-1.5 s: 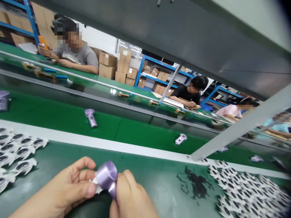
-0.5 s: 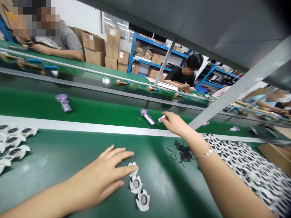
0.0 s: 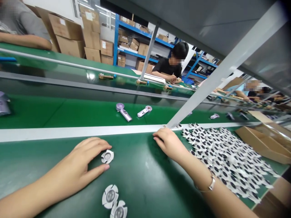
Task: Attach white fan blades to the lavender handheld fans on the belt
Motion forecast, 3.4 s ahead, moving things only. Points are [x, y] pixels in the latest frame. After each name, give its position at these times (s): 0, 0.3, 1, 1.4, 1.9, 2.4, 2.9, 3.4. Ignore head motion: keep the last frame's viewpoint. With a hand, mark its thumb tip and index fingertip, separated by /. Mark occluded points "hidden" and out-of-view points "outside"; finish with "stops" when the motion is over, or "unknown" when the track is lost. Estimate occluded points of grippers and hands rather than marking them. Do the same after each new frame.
lavender handheld fan: [145, 111] [145, 111] [145, 111] [145, 111] [121, 111] [102, 138] [97, 155] [100, 159]
white fan blade: [107, 157] [107, 157] [96, 157] [95, 157] [91, 142] [71, 136] [73, 149] [74, 151]
left hand: [106, 164]/[111, 149] [106, 163]/[111, 152] [101, 170]/[101, 155] [100, 166]/[101, 154] [93, 147]/[98, 137] [74, 147]/[75, 130] [78, 155]/[78, 145] [78, 166]/[72, 141]
right hand: [155, 137]/[153, 137] [152, 135]/[152, 138] [102, 155]/[98, 159] [103, 154]/[99, 159] [126, 111]/[125, 98] [101, 142]/[102, 124] [90, 157]/[86, 135] [85, 165]/[76, 142]

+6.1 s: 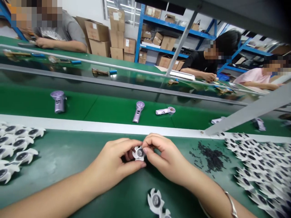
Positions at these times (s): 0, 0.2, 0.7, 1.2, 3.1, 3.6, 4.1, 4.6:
lavender handheld fan: [165, 111] [165, 111] [165, 111] [165, 111] [132, 164] [152, 113] stops
white fan blade: [139, 153] [140, 155] [139, 151] [134, 139] [128, 158] hidden hidden hidden
white fan blade: hidden hidden hidden hidden hidden outside [139, 161] [140, 159]
left hand: [143, 162]/[145, 148] [148, 167]/[143, 156] [145, 157]/[142, 153] [140, 145]/[139, 138] [137, 185]/[128, 139] outside [134, 169]/[145, 146] [138, 166]/[144, 158]
right hand: [144, 149]/[145, 154] [146, 152]/[145, 156] [150, 154]/[137, 153] [154, 114]/[154, 98] [132, 169]/[119, 130] [157, 108]/[164, 107] [205, 164]/[199, 163] [182, 159]/[181, 164]

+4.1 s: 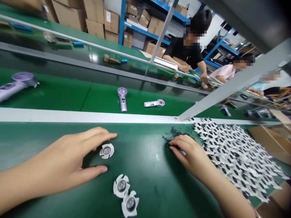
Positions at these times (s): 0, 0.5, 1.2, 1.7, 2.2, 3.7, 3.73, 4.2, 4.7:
lavender handheld fan: [155, 104] [155, 104] [155, 104] [130, 101] [87, 119] hidden hidden [129, 99] [104, 96]
white fan blade: [107, 151] [108, 149] [105, 164] [97, 137] [65, 119] [82, 135] [81, 135] hidden hidden
left hand: [102, 160]/[115, 136] [105, 157]/[112, 148] [110, 180]/[109, 164] [103, 145]/[99, 135] [73, 141]/[78, 113] [92, 148]/[103, 127] [92, 147]/[104, 127] outside [103, 150]/[111, 135]
right hand: [174, 146]/[170, 146] [151, 145]/[149, 149] [118, 166]/[107, 167] [137, 105]/[139, 90] [113, 127]/[121, 110] [97, 146]/[91, 120] [97, 146]/[91, 120] [135, 90]/[141, 93] [174, 133]/[170, 134]

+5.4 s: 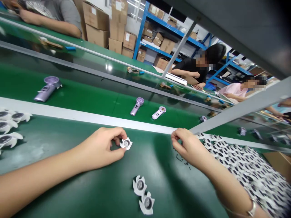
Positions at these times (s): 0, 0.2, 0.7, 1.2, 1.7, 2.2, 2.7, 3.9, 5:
lavender handheld fan: [159, 113] [159, 113] [159, 113] [159, 113] [144, 110] [138, 133] [138, 137] [145, 108] [128, 104]
white fan blade: [126, 144] [127, 146] [130, 150] [128, 138] [120, 125] [124, 134] [124, 136] hidden hidden
white fan blade: [140, 185] [140, 185] [140, 185] [140, 185] [140, 185] [140, 185] [140, 185] [140, 185] [130, 162]
left hand: [125, 149]/[126, 144] [127, 152]/[128, 146] [133, 159]/[130, 151] [131, 142]/[127, 136] [120, 123]/[117, 122] [130, 140]/[124, 134] [131, 144]/[123, 137] [128, 144]/[126, 129] [130, 166]/[137, 158]
right hand: [172, 139]/[171, 142] [142, 144]/[139, 147] [138, 150]/[133, 151] [139, 139]/[132, 133] [142, 104]/[145, 104] [134, 139]/[131, 130] [134, 143]/[130, 130] [147, 115]/[151, 110] [187, 159]/[183, 160]

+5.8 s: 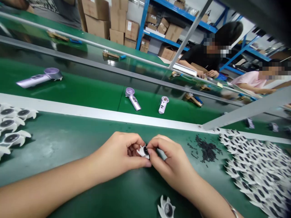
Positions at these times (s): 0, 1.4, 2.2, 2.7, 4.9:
lavender handheld fan: [163, 105] [151, 124] [147, 131] [145, 131] [136, 98]
white fan blade: [144, 151] [136, 128] [137, 130] [138, 136] hidden
left hand: [151, 164]/[145, 155] [140, 133]/[134, 126] [141, 134]/[132, 127] [139, 132]/[131, 129] unknown
right hand: [151, 151]/[149, 155] [148, 133]/[149, 135] [152, 139]/[155, 142] [155, 140]/[155, 142] [213, 164]/[211, 168]

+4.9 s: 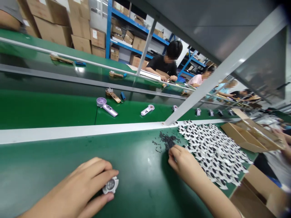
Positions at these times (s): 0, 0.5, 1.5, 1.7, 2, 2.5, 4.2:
lavender handheld fan: [147, 110] [147, 110] [147, 110] [128, 104] [93, 126] [82, 132] [109, 102]
white fan blade: hidden [97, 167] [99, 148] [96, 146] [85, 135] [84, 135] [101, 113]
right hand: [172, 155]/[171, 159] [105, 164]/[102, 170] [125, 112]/[139, 101] [126, 107]/[132, 105] [113, 130]/[112, 132] [108, 143]/[101, 137] [111, 128]/[110, 120]

